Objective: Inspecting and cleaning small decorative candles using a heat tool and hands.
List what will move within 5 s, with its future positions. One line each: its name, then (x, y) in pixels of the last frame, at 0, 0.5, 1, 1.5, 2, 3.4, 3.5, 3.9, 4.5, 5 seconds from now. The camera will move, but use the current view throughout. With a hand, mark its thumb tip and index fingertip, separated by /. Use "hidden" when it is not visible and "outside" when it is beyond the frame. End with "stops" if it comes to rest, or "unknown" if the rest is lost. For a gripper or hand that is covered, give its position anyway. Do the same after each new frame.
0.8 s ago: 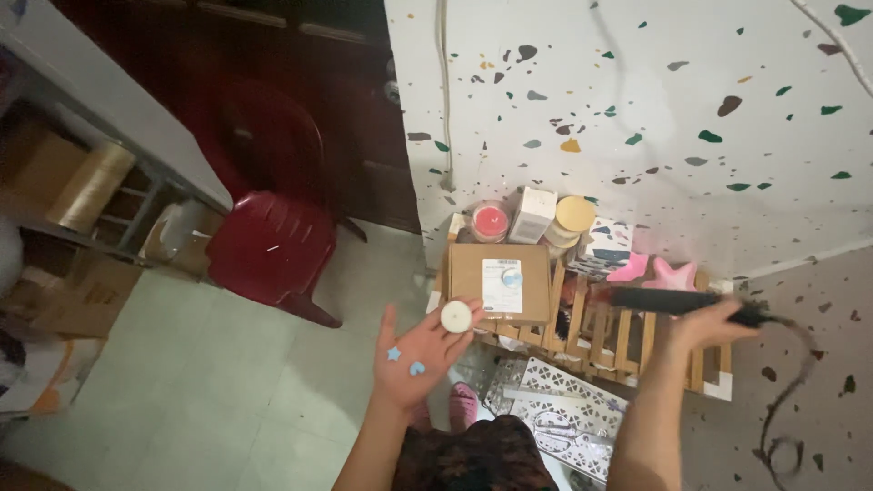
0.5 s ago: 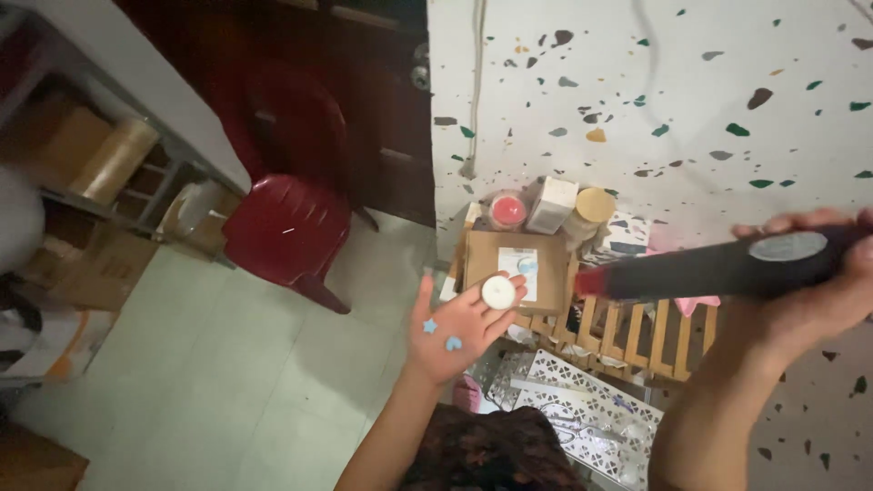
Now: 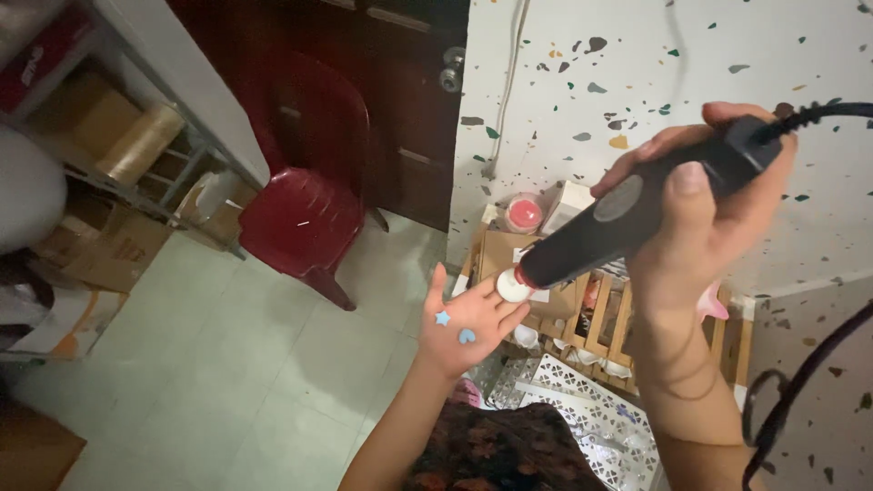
black corded heat tool: (638, 207) (612, 203) (596, 205) (589, 206) (578, 199) (562, 199) (563, 201) (563, 205) (569, 199) (798, 222)
white tealight candle: (513, 285) (505, 283) (503, 285) (500, 284) (498, 284) (493, 281) (494, 282) (492, 284) (495, 283) (502, 278)
small blue star decoration: (442, 318) (436, 316) (433, 316) (430, 316) (429, 317) (423, 315) (423, 315) (423, 317) (427, 319) (435, 313)
small blue heart decoration: (467, 336) (461, 334) (458, 334) (455, 333) (454, 334) (448, 332) (449, 333) (449, 336) (451, 334) (459, 330)
left hand: (434, 264)/(521, 269) (430, 259)/(515, 263) (428, 260)/(513, 264) (424, 260)/(510, 263) (423, 261)/(507, 263) (416, 257)/(503, 261) (415, 258)/(504, 261) (415, 261)/(503, 265) (418, 260)/(505, 262) (428, 258)/(512, 261)
right hand: (682, 173)/(708, 133) (634, 164)/(661, 129) (600, 159)/(635, 123) (581, 162)/(619, 120) (569, 158)/(609, 113) (553, 152)/(593, 105) (555, 152)/(595, 105) (553, 159)/(597, 112) (560, 148)/(601, 109) outside/(856, 179)

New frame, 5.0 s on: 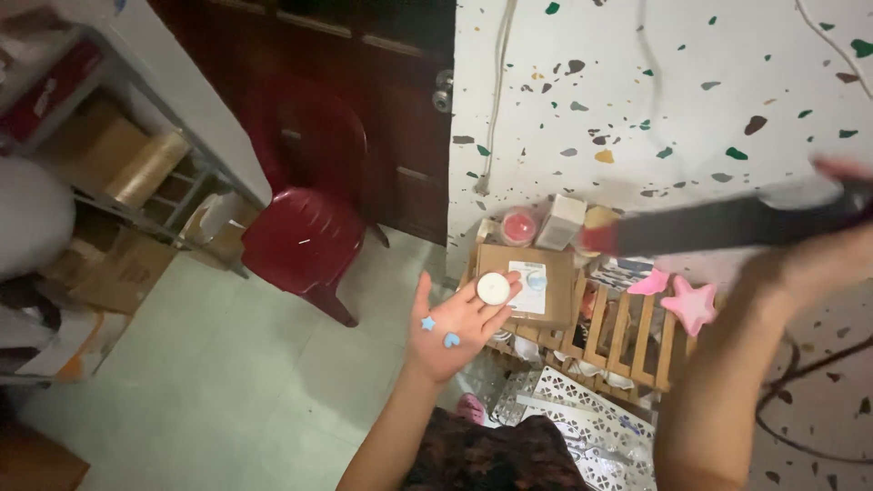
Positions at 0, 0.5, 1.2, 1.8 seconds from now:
black corded heat tool: (737, 222) (622, 323) (627, 303) (627, 303)
white tealight candle: (492, 288) (505, 288) (504, 273) (492, 267)
small blue star decoration: (427, 323) (440, 320) stops
small blue heart decoration: (452, 340) (463, 338) (469, 327) (468, 328)
left hand: (420, 269)/(501, 271) (436, 268)/(515, 270) (432, 262)/(511, 256) (415, 270)/(494, 247)
right hand: outside/(827, 182) (681, 349)/(658, 332) (648, 330)/(655, 347) (456, 342)/(474, 310)

